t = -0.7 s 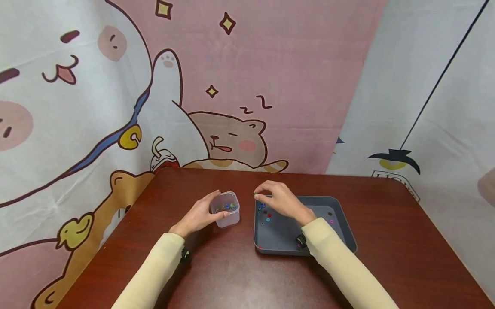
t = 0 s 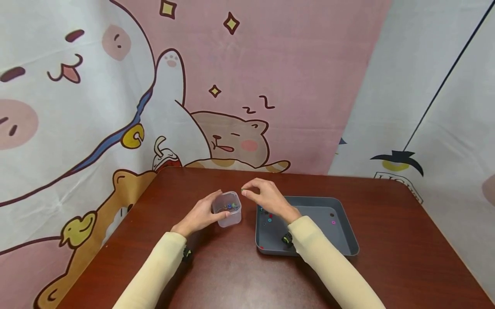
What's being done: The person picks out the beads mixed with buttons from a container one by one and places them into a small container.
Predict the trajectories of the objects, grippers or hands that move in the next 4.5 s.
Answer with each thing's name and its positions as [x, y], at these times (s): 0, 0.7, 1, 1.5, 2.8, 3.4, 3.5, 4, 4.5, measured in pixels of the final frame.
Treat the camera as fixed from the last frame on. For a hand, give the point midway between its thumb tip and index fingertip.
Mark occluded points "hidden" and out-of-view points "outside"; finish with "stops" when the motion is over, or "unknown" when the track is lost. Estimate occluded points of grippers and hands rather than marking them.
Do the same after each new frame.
light green bead: [243, 192] [235, 199] [232, 207] stops
right hand: [247, 192] [240, 199] [240, 201] [252, 193] [269, 207] [269, 209] [269, 209] [270, 211] [272, 212]

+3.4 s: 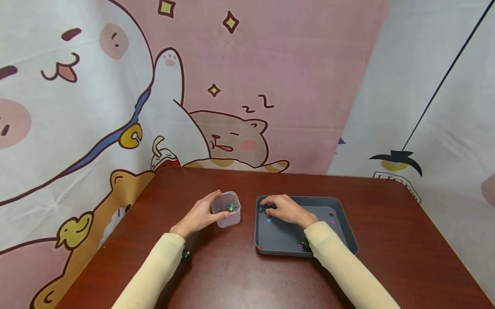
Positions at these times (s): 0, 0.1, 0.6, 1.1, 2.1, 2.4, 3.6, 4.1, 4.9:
dark blue bead: [262, 209] [262, 209] [265, 209] [265, 210] [259, 196] [252, 194] [238, 197] [235, 201] [235, 208]
right hand: [268, 209] [268, 209] [270, 212] [272, 212] [264, 197] [257, 194] [243, 197] [240, 198] [263, 194]

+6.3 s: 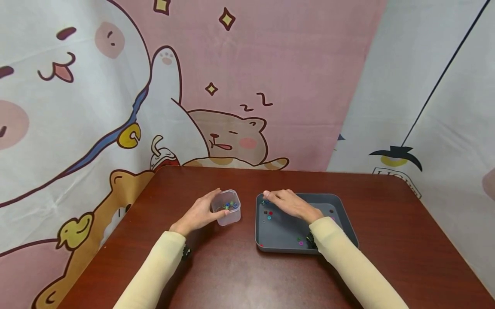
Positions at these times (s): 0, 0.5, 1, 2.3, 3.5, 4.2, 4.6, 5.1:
blue bead: [268, 203] [268, 203] [267, 204] [267, 208] [265, 194] [256, 187] [249, 187] [239, 191]
right hand: [269, 196] [270, 201] [272, 203] [273, 211] [269, 196] [261, 189] [253, 189] [244, 191]

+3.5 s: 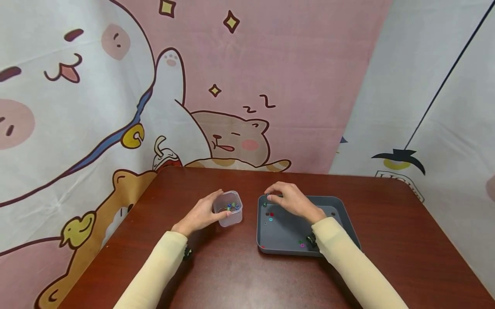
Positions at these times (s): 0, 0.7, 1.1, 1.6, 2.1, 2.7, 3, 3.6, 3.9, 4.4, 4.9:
blue bead: [267, 196] [259, 188] [251, 189] [242, 192] [235, 200] [235, 207] stops
right hand: [271, 197] [263, 190] [256, 190] [246, 192] [240, 199] [245, 199] [255, 194] [268, 202] [270, 206] [269, 208] [270, 212]

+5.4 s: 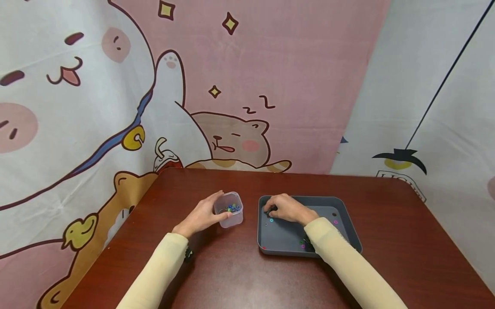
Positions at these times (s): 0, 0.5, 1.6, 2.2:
dark green bead: [266, 211] [266, 207] [249, 194] [239, 198]
right hand: [271, 215] [271, 209] [253, 196] [244, 198]

